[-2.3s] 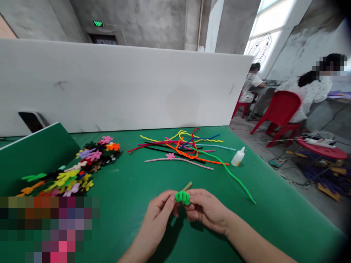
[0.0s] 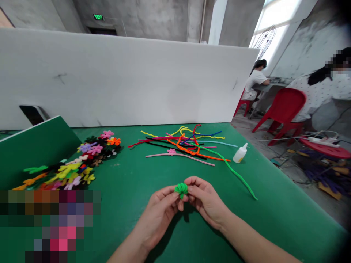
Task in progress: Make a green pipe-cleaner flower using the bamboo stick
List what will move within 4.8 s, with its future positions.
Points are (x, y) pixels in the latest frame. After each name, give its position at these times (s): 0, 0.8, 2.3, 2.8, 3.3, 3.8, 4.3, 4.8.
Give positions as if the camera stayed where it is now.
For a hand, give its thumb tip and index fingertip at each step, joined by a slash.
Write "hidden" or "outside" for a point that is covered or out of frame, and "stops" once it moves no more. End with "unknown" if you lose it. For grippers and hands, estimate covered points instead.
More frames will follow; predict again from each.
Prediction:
left hand: (181, 192)/(187, 191) (182, 193)/(187, 190) (185, 194)/(183, 205) (184, 194)/(184, 202) (185, 194)/(186, 201) (184, 194)/(185, 196) (182, 192)/(186, 187) (182, 192)/(183, 190)
right hand: (187, 187)/(187, 185) (186, 187)/(187, 185) (186, 197)/(187, 197) (187, 198)/(187, 195) (185, 195)/(187, 193) (187, 194)/(191, 194) (185, 191)/(189, 191) (186, 189)/(188, 188)

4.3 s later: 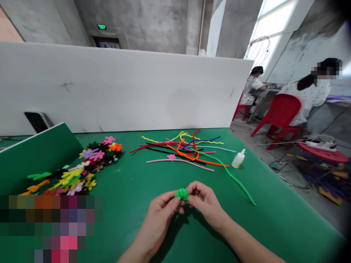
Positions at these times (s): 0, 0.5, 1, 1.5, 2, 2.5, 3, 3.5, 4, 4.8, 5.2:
green pipe-cleaner flower: (182, 194) (182, 194) (182, 193) (185, 195) (185, 194) (181, 192) (180, 203) (178, 203) (179, 202) stops
left hand: (183, 197)/(186, 193) (182, 198)/(184, 196) (186, 199)/(187, 202) (189, 204)/(188, 215) (187, 203)/(188, 214) (185, 199)/(184, 208) (178, 194)/(183, 206) (185, 201)/(183, 213) (184, 199)/(185, 211) (185, 204)/(188, 209) (184, 203)/(186, 211)
right hand: (186, 197)/(189, 196) (186, 195)/(189, 194) (185, 196)/(189, 196) (185, 197)/(184, 200) (185, 195)/(182, 194) (188, 198)/(187, 198) (187, 204)/(185, 206) (186, 203)/(184, 204) (187, 200)/(184, 202) stops

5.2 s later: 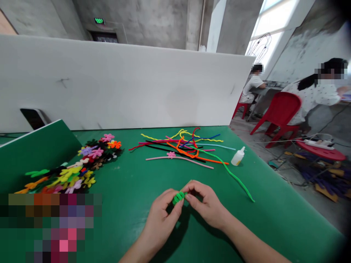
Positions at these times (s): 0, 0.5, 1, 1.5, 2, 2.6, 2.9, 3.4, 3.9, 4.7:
green pipe-cleaner flower: (179, 197) (177, 200) (181, 206) (182, 202) (181, 200) (178, 202) (179, 201) (178, 198) stops
left hand: (184, 200)/(186, 208) (187, 201)/(182, 210) (183, 195)/(186, 207) (185, 198)/(187, 207) (185, 197)/(186, 206) (184, 199)/(182, 210) (182, 198)/(181, 205) (183, 197)/(186, 206) (180, 196)/(181, 206) (182, 201)/(179, 212)
right hand: (186, 196)/(183, 197) (185, 202)/(184, 204) (186, 201)/(184, 204) (187, 198)/(185, 201) (187, 201)/(184, 204) (184, 203)/(183, 206) (184, 202)/(180, 204) (184, 202)/(183, 203) (182, 198)/(182, 199) (184, 197)/(186, 201)

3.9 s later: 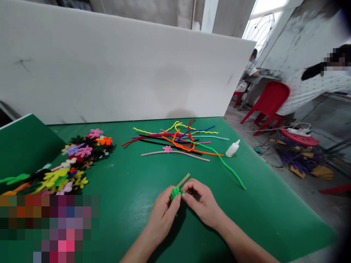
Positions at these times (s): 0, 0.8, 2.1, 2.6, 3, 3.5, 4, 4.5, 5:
green pipe-cleaner flower: (177, 194) (178, 194) (178, 196) (179, 197) (178, 195) (179, 189) (180, 187) (179, 188) (178, 190)
left hand: (181, 193)/(182, 202) (183, 197)/(180, 207) (183, 199)/(182, 207) (181, 196)/(183, 203) (183, 197)/(186, 203) (184, 195)/(184, 193) (178, 188)/(177, 195) stops
right hand: (183, 195)/(183, 196) (184, 194)/(186, 197) (186, 198)/(187, 205) (186, 198)/(187, 205) (186, 200)/(185, 204) (188, 192)/(186, 194) (186, 188)/(187, 195) (185, 188)/(186, 194) (183, 196)/(180, 199)

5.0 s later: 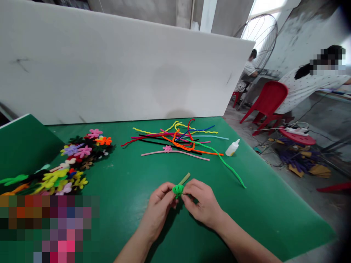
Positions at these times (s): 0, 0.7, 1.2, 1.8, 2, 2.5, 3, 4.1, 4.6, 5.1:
green pipe-cleaner flower: (178, 190) (181, 190) (181, 190) (182, 191) (182, 190) (176, 185) (178, 191) (179, 193) (182, 196) (182, 197)
left hand: (178, 190)/(179, 194) (179, 197)/(183, 197) (181, 197)/(184, 197) (180, 189)/(178, 192) (180, 189)/(179, 189) (177, 186)/(176, 187) (184, 193)/(182, 197) (184, 196)/(183, 207) (184, 201)/(188, 206) (184, 202)/(187, 209)
right hand: (184, 196)/(181, 198) (185, 197)/(181, 187) (187, 197)/(182, 189) (185, 192)/(183, 192) (184, 191)/(184, 192) (185, 194)/(182, 186) (187, 194)/(182, 194) (187, 196)/(186, 200) (188, 195)/(190, 202) (188, 198)/(190, 200)

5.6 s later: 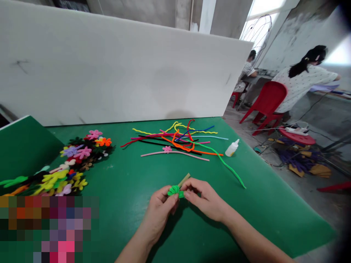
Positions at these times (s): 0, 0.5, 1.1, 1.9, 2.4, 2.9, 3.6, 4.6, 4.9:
green pipe-cleaner flower: (175, 191) (176, 193) (179, 196) (174, 192) (175, 191) (173, 188) (173, 185) stops
left hand: (180, 194)/(178, 201) (182, 195)/(181, 202) (183, 201)/(184, 209) (179, 195)/(179, 198) (180, 193)/(178, 199) (178, 190)/(173, 180) (173, 186)/(177, 182) (173, 192)/(176, 182) (173, 194)/(175, 184)
right hand: (185, 194)/(183, 197) (184, 200)/(181, 199) (187, 200)/(189, 203) (177, 186)/(176, 187) (179, 187)/(181, 190) (182, 187)/(181, 192) (182, 185)/(178, 186) (181, 188)/(177, 186) (180, 187)/(179, 187)

